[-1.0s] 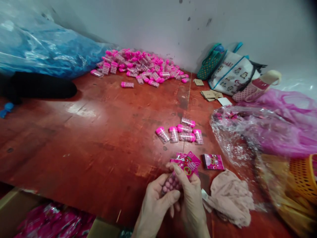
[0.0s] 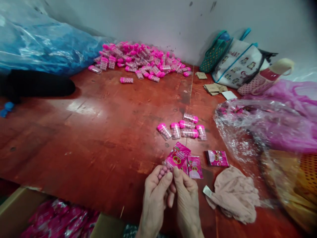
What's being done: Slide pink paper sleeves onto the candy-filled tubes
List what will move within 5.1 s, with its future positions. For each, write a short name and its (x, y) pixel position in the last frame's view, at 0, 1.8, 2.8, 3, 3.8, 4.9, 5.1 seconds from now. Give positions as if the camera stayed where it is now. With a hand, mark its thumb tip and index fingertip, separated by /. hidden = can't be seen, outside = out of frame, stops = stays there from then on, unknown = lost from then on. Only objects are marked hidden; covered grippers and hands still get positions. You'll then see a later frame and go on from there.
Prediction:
pink printed paper sleeve: (178, 157) (160, 152) (162, 163) (162, 164) (162, 175) (140, 174) (147, 176)
clear candy tube with pink cap: (165, 172) (163, 167) (163, 169) (163, 169) (164, 179) (141, 176) (148, 178)
left hand: (171, 172)/(171, 180) (160, 155)/(161, 158) (167, 166)/(171, 167) (166, 168)/(168, 171) (164, 182)/(169, 178) (140, 170)/(142, 170) (146, 172)/(147, 176)
right hand: (174, 170)/(172, 188) (167, 180)/(166, 185) (164, 178)/(161, 183) (162, 179)/(163, 187) (163, 193)/(162, 199) (162, 188)/(155, 194) (161, 189)/(157, 184)

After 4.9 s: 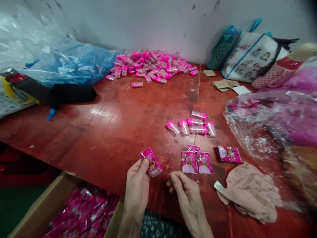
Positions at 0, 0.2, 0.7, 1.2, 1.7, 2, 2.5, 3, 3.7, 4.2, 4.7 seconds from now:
pink printed paper sleeve: (151, 162) (157, 164) (160, 165) (160, 163) (159, 163) (159, 162) (75, 225) hidden hidden hidden hidden
clear candy tube with pink cap: (152, 164) (158, 166) (160, 168) (162, 166) (161, 164) (160, 163) (77, 225) hidden hidden hidden hidden
pale pink cloth: (251, 192) (251, 192) (251, 192) (251, 192) (251, 192) (251, 192) (251, 192) (251, 192) (251, 192) (251, 192) (245, 184)
left hand: (151, 158)/(152, 159) (156, 160)/(157, 164) (159, 160)/(159, 169) (160, 163)/(160, 161) (160, 161)/(161, 159) (157, 161)/(159, 161) (82, 218)/(85, 219) (82, 207)/(77, 203) outside/(62, 232) unknown
right hand: (171, 176)/(165, 182) (170, 177)/(166, 173) (171, 178)/(168, 185) (163, 175)/(170, 168) (163, 175)/(170, 158) (168, 174)/(169, 160) (165, 178)/(161, 170) (163, 178)/(160, 170) (163, 177)/(161, 169) (165, 172)/(159, 167) (255, 192)/(264, 181)

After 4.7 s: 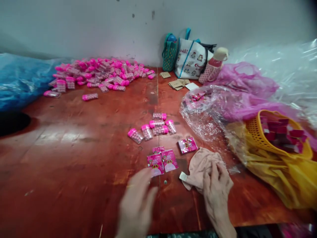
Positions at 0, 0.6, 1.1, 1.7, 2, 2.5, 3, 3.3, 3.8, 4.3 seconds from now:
pink printed paper sleeve: (156, 165) (156, 165) (156, 165) (155, 161) (158, 164) (158, 172) (150, 170) (149, 167) (149, 170) (150, 173)
left hand: (159, 181)/(157, 169) (194, 179)/(197, 182) (169, 181)/(170, 176) (159, 170)/(159, 165) (159, 162)/(161, 159) (160, 168)/(159, 165) (152, 166)/(149, 165) (150, 166)/(149, 164) (151, 170)/(141, 160) (151, 173)/(153, 171)
right hand: (208, 173)/(214, 161) (211, 172)/(212, 161) (181, 166)/(179, 159) (175, 166)/(170, 160) (169, 174)/(167, 162) (163, 170)/(165, 183) (158, 169)/(158, 174) (158, 170)/(158, 165) (158, 169)/(154, 171) (157, 171)/(151, 173)

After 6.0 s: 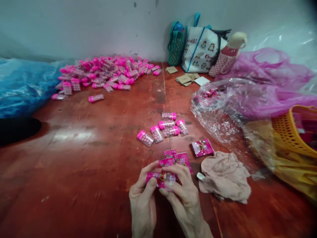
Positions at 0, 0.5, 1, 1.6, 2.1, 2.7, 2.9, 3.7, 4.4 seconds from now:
pink printed paper sleeve: (161, 178) (154, 182) (112, 175) (108, 171) (119, 174) (121, 164) (124, 163) (125, 160) (133, 158)
clear candy tube with pink cap: (145, 138) (145, 138) (145, 138) (144, 166) (144, 174) (146, 169) (146, 171) (152, 171) (153, 172)
left hand: (157, 177)/(156, 170) (144, 174)/(147, 174) (104, 171)/(106, 170) (100, 166)/(103, 167) (113, 168)/(116, 164) (120, 165)/(125, 163) (127, 163)/(132, 162) (133, 165)/(133, 160) (136, 164)/(144, 158)
right hand: (164, 185)/(159, 186) (155, 193)/(153, 194) (142, 142)/(142, 137) (149, 179)/(138, 168) (154, 184)/(137, 176) (156, 183)/(143, 173) (154, 186)/(141, 174) (153, 182)/(152, 165) (152, 183)/(154, 166)

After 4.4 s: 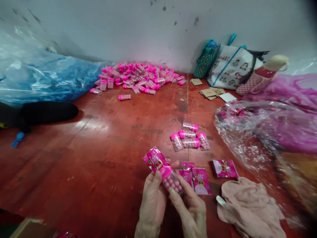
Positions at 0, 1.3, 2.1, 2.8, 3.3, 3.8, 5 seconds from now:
pink printed paper sleeve: (156, 161) (159, 162) (177, 165) (191, 166) (203, 174) (209, 172) (215, 182)
clear candy tube with pink cap: (171, 180) (170, 180) (175, 184) (180, 181) (186, 185) (196, 188) (197, 197)
left hand: (160, 168)/(167, 164) (164, 170)/(171, 167) (177, 182)/(181, 174) (187, 187)/(187, 182) (197, 192)/(195, 188) (206, 196)/(203, 192) (208, 200)/(199, 185)
right hand: (172, 192)/(174, 175) (173, 186)/(168, 177) (179, 178)/(181, 170) (189, 174)/(186, 178) (194, 181)/(189, 183) (296, 178)/(270, 170) (202, 185)/(199, 194)

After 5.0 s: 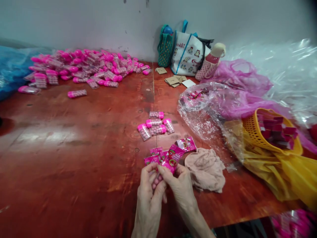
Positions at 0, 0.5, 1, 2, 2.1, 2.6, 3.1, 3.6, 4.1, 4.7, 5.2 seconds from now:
pink printed paper sleeve: (171, 159) (165, 154) (170, 154) (156, 146) (157, 146) (147, 152) (151, 153) (146, 154) (143, 152) (144, 154) (149, 154)
clear candy tube with pink cap: (160, 177) (157, 171) (160, 169) (154, 162) (155, 162) (155, 171) (157, 171) (153, 172) (150, 171) stops
left hand: (165, 176)/(160, 166) (162, 172)/(159, 162) (165, 173)/(163, 165) (155, 164)/(154, 160) (153, 163)/(154, 159) (153, 159)/(158, 159) (157, 158)/(164, 156) (147, 160)/(156, 157) (144, 157)/(152, 154) (148, 160)/(155, 158) (151, 165)/(154, 160)
right hand: (159, 166)/(159, 174) (164, 166)/(157, 170) (162, 159)/(160, 170) (157, 165)/(151, 162) (157, 164)/(152, 160) (155, 181)/(155, 168) (158, 178)/(156, 169) (157, 175)/(149, 173) (155, 173)/(146, 171) (153, 171)/(145, 170) (160, 165)/(159, 161)

